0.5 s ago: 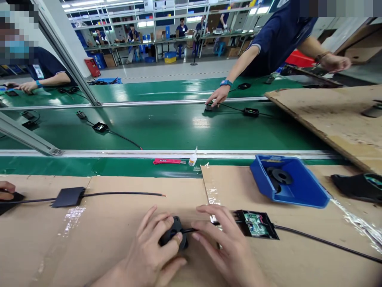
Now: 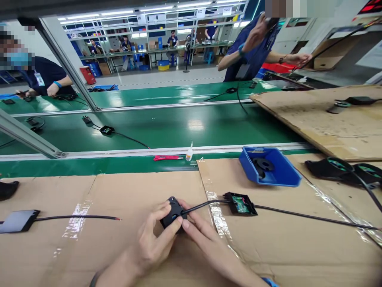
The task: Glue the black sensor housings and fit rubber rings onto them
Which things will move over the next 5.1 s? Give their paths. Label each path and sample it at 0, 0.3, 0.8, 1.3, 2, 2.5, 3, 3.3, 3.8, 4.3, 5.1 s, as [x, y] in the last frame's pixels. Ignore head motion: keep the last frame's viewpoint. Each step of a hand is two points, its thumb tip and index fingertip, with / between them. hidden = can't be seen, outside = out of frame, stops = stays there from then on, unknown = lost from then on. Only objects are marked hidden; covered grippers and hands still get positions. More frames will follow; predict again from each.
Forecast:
black sensor housing with cable and circuit box: [173, 214] [181, 210] [182, 211] [181, 214] [180, 209] stops
left hand: [170, 226]/[179, 219] [178, 202]/[182, 188] [180, 202]/[183, 189] [179, 202]/[184, 193] [182, 199]/[191, 194] [169, 189]/[183, 190] [180, 201]/[186, 191] [180, 201]/[187, 193] [181, 204]/[188, 197] [183, 199]/[189, 195] [182, 201]/[188, 195]
right hand: [182, 218]/[174, 200] [186, 209]/[176, 192] [183, 206]/[173, 205] [182, 210]/[173, 200] [182, 209]/[185, 219] [182, 205]/[174, 202] [182, 205]/[176, 209] [181, 211]/[176, 210] [180, 215]/[174, 209] [179, 210]/[173, 203] [182, 207]/[173, 201]

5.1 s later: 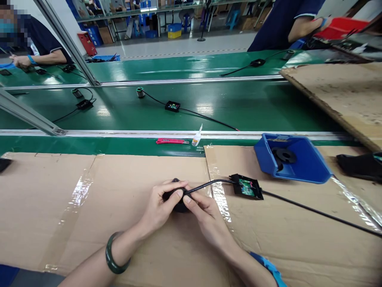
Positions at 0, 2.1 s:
black sensor housing with cable and circuit box: [178, 198] [18, 186]
left hand: [183, 189]/[190, 183] [50, 169]/[50, 162]
right hand: [182, 196]/[173, 188] [86, 227]/[90, 214]

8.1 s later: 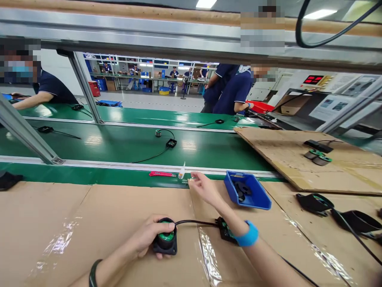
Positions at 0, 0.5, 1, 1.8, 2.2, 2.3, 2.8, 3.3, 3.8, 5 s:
black sensor housing with cable and circuit box: [165, 237] [170, 231] [174, 243] [175, 242] [174, 241] [174, 241] [175, 241] [181, 248] [180, 248] [182, 254]
small white glue bottle: [182, 171] [212, 198] [225, 245] [211, 250] [207, 253] [209, 256] [209, 259] [214, 251] [205, 251] [205, 255]
left hand: [177, 226]/[175, 230] [180, 254]/[179, 220] [183, 269]/[182, 234] [182, 265]/[182, 232] [181, 264]/[182, 231] [182, 265]/[182, 231] [182, 265]/[182, 232] [193, 276]/[184, 240] [194, 275]/[185, 241] [193, 279]/[185, 248]
right hand: [188, 182]/[188, 178] [213, 195]/[207, 189] [231, 241]/[221, 235] [207, 254]/[203, 242] [204, 260]/[200, 245] [205, 262]/[200, 248] [206, 266]/[202, 250] [211, 256]/[209, 242] [201, 257]/[199, 244] [200, 259]/[196, 243]

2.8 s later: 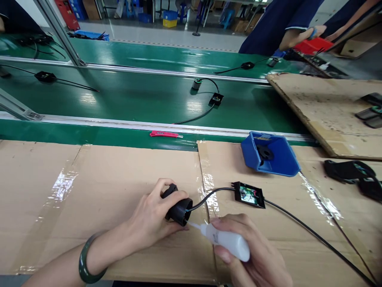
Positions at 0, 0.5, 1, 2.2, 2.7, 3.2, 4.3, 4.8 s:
black sensor housing with cable and circuit box: [178, 206] [186, 216] [186, 216] [188, 223] [188, 224] [184, 209] [174, 181] [174, 180]
small white glue bottle: [227, 240] [236, 233] [225, 235] [223, 238] [227, 248] [283, 200] [192, 128] [192, 128]
left hand: [185, 225]/[188, 198] [200, 247]/[189, 206] [202, 247]/[190, 208] [201, 253]/[191, 215] [202, 260]/[192, 215] [195, 235]/[189, 201] [178, 190]/[181, 172] [178, 187]/[178, 171]
right hand: [219, 244]/[216, 227] [229, 235]/[227, 220] [216, 238]/[214, 223] [212, 235]/[210, 222] [216, 248]/[213, 230] [278, 204]/[274, 191] [192, 163]/[190, 167] [198, 175]/[196, 178]

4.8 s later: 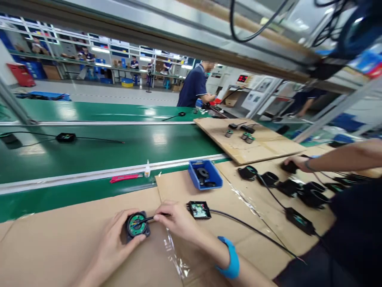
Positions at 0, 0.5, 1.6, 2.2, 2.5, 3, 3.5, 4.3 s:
black sensor housing with cable and circuit box: [137, 226] hidden [138, 227] [139, 223] [140, 224] [140, 222] [143, 226] [148, 234]
black rubber ring: hidden [204, 172] [134, 226] [136, 222] [137, 223] [138, 223] [141, 227] [148, 233]
right hand: [157, 213]/[157, 216] [201, 167]/[202, 165] [156, 217]/[154, 219] [158, 216]/[155, 220] [157, 216]/[154, 220] [159, 215]/[154, 217] [151, 228]/[143, 219] [152, 229]/[143, 219]

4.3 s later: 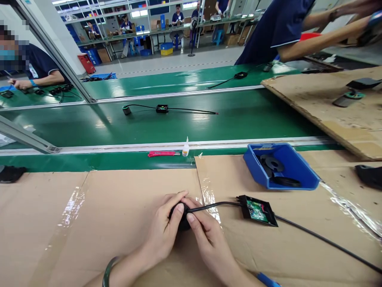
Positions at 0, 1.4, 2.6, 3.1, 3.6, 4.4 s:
left hand: [182, 204]/[189, 192] [172, 188]/[187, 192] unknown

